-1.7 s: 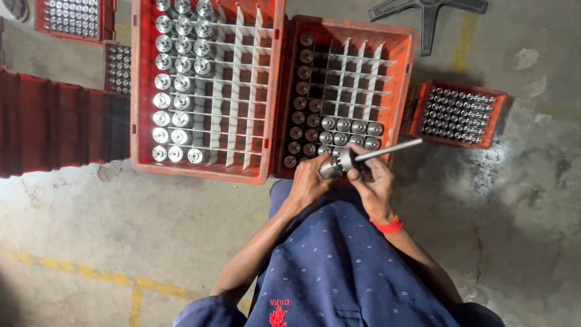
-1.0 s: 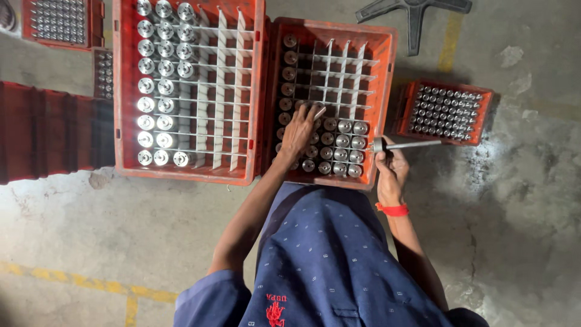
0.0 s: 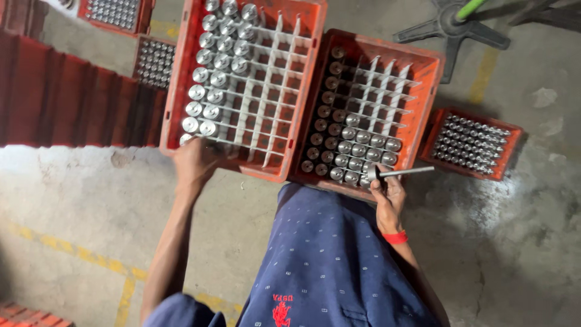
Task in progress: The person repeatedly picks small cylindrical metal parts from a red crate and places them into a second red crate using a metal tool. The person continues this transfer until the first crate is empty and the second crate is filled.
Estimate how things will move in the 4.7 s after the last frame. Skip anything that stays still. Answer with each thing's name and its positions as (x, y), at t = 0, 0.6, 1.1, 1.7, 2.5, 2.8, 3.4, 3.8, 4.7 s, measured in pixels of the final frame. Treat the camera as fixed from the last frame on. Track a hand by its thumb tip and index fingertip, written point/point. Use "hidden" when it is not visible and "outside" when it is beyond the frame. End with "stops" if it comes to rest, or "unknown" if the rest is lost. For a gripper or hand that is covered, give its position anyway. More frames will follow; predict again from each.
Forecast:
metal pin gauge tool with long handle: (395, 173) (401, 162) (412, 189) (428, 161) (401, 150) (391, 164) (392, 178) (446, 156) (409, 158)
cylindrical metal part: (211, 145) (351, 172) (376, 195) (363, 124) (372, 120) stops
cylindrical metal part: (239, 65) (239, 65) (239, 65) (239, 65) (237, 63) (260, 98) (359, 184) (374, 131) (389, 124)
left hand: (227, 152)/(209, 150) (354, 181)/(352, 165) (373, 207)/(375, 189) (353, 138)/(371, 120) (250, 69)/(230, 53) (293, 107)/(286, 99) (357, 197)/(360, 183) (361, 148)/(369, 124) (255, 49)/(242, 27)
right hand: (371, 181)/(378, 166) (376, 176)/(382, 153) (395, 206)/(395, 179) (403, 170)/(411, 154) (383, 165)/(388, 146) (373, 176)/(377, 158) (373, 194)/(377, 171) (419, 161)/(426, 148) (386, 165)/(396, 149)

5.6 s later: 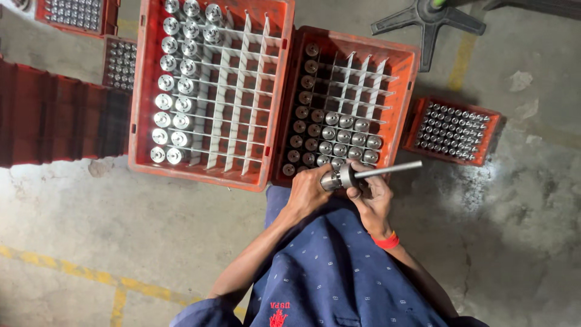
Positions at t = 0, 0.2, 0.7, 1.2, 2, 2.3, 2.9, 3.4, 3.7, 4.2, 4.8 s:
metal pin gauge tool with long handle: (370, 173) (367, 181) (421, 167) (403, 178) (367, 160) (361, 166) (413, 152) (392, 174) (388, 170) (370, 163) (357, 175)
cylindrical metal part: (330, 181) (335, 186) (369, 130) stops
cylindrical metal part: (212, 34) (212, 34) (212, 34) (210, 38) (292, 142) (323, 174) (323, 113) (314, 106) stops
cylindrical metal part: (213, 13) (213, 13) (213, 13) (213, 13) (213, 13) (213, 13) (213, 13) (213, 13) (212, 17) (263, 106) (327, 184)
left hand: (328, 190)/(329, 175) (332, 193)/(337, 177) (349, 143)/(372, 124) (238, 68)/(232, 45) (320, 149)/(310, 145) (321, 183)/(320, 168) (325, 128)/(321, 107) (260, 78)/(269, 61) (226, 20)/(204, 2) (274, 97)/(283, 100) (327, 193)/(328, 175)
right hand: (347, 189)/(353, 164) (349, 197)/(353, 172) (398, 171)/(407, 158) (381, 180)/(387, 168) (345, 173)/(352, 153) (338, 181)/(345, 156) (390, 157)/(395, 144) (371, 180)/(379, 167) (366, 176)/(373, 163) (348, 174)/(355, 158) (337, 192)/(342, 168)

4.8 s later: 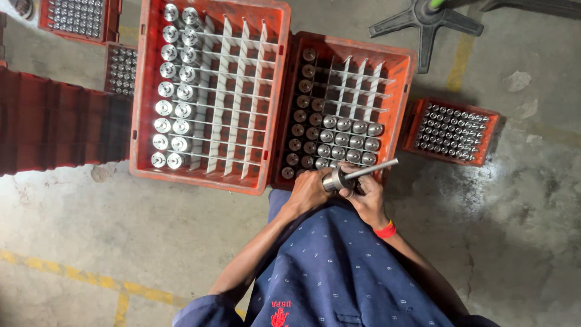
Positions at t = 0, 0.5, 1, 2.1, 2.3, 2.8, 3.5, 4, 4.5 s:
metal pin gauge tool with long handle: (360, 173) (410, 156) (393, 165) (368, 161) (371, 171) (408, 164) (393, 172) (368, 171) (363, 176)
cylindrical metal part: (330, 183) (328, 108) (326, 114) stops
cylindrical metal part: (174, 161) (174, 161) (174, 161) (299, 162) (330, 181) (336, 145) (336, 120) stops
cylindrical metal part: (179, 144) (179, 144) (179, 144) (179, 144) (179, 144) (179, 144) (174, 147) (149, 157) (324, 187)
left hand: (330, 192)/(331, 174) (320, 126)/(338, 97) (221, 157)/(215, 136) (299, 167)/(297, 153) (332, 190)/(332, 175) (344, 158)/(333, 134) (206, 152)/(205, 131) (185, 158)/(168, 141) (328, 194)/(328, 179)
right hand: (341, 190)/(345, 166) (388, 162)/(394, 149) (370, 172)/(376, 159) (347, 177)/(352, 156) (349, 187)/(355, 164) (386, 171)/(391, 156) (371, 178)/(377, 165) (348, 180)/(353, 165) (343, 192)/(349, 168)

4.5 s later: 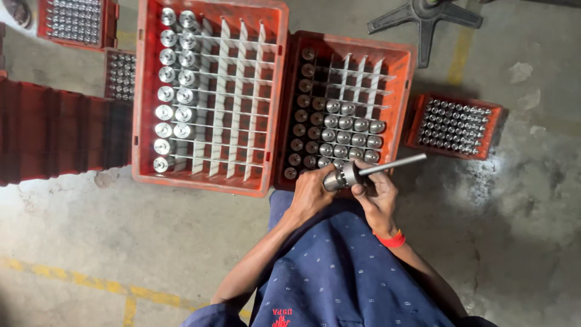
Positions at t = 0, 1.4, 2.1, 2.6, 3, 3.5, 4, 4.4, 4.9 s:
metal pin gauge tool with long handle: (373, 169) (396, 160) (367, 159) (370, 180) (430, 168) (402, 143) (397, 127) (396, 121) (412, 118)
cylindrical metal part: (333, 181) (355, 113) stops
cylindrical metal part: (182, 131) (182, 131) (309, 170) (339, 189) (368, 120) (388, 86) stops
left hand: (336, 189)/(336, 174) (195, 142)/(177, 121) (312, 176)/(311, 161) (335, 195)/(336, 182) (355, 132)/(374, 115) (321, 126)/(322, 115) (256, 123)/(249, 114) (258, 110)/(231, 85) (241, 99)/(229, 77)
right hand: (353, 186)/(358, 161) (375, 168)/(379, 154) (347, 176)/(352, 157) (354, 196)/(358, 176) (407, 173)/(415, 160) (381, 149)/(383, 141) (374, 138)/(377, 127) (373, 132)/(379, 116) (384, 131)/(390, 116)

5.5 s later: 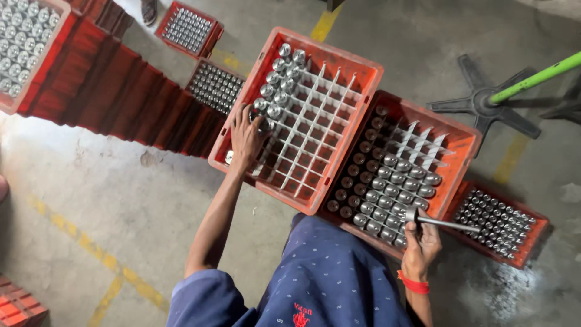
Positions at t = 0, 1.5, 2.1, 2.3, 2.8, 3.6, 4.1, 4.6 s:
metal pin gauge tool with long handle: (434, 221) (467, 232) (443, 226) (431, 208) (429, 201) (421, 197) (416, 202) (472, 211)
cylindrical metal part: (265, 124) (382, 137) (387, 129) stops
cylindrical metal part: (273, 110) (273, 110) (278, 102) (275, 99) (272, 93) (318, 128) (374, 208) (393, 166)
left hand: (265, 131)/(258, 115) (387, 153)/(389, 135) (288, 116)/(280, 98) (278, 105)/(272, 89) (282, 99)/(271, 84) (333, 141)/(329, 140) (373, 225)/(374, 212) (391, 181)/(387, 158)
right hand: (408, 223)/(418, 211) (439, 233)/(451, 220) (419, 228)/(425, 218) (408, 209)/(413, 199) (406, 204)/(411, 192) (398, 202)/(404, 188) (394, 217)/(398, 193) (443, 211)/(451, 198)

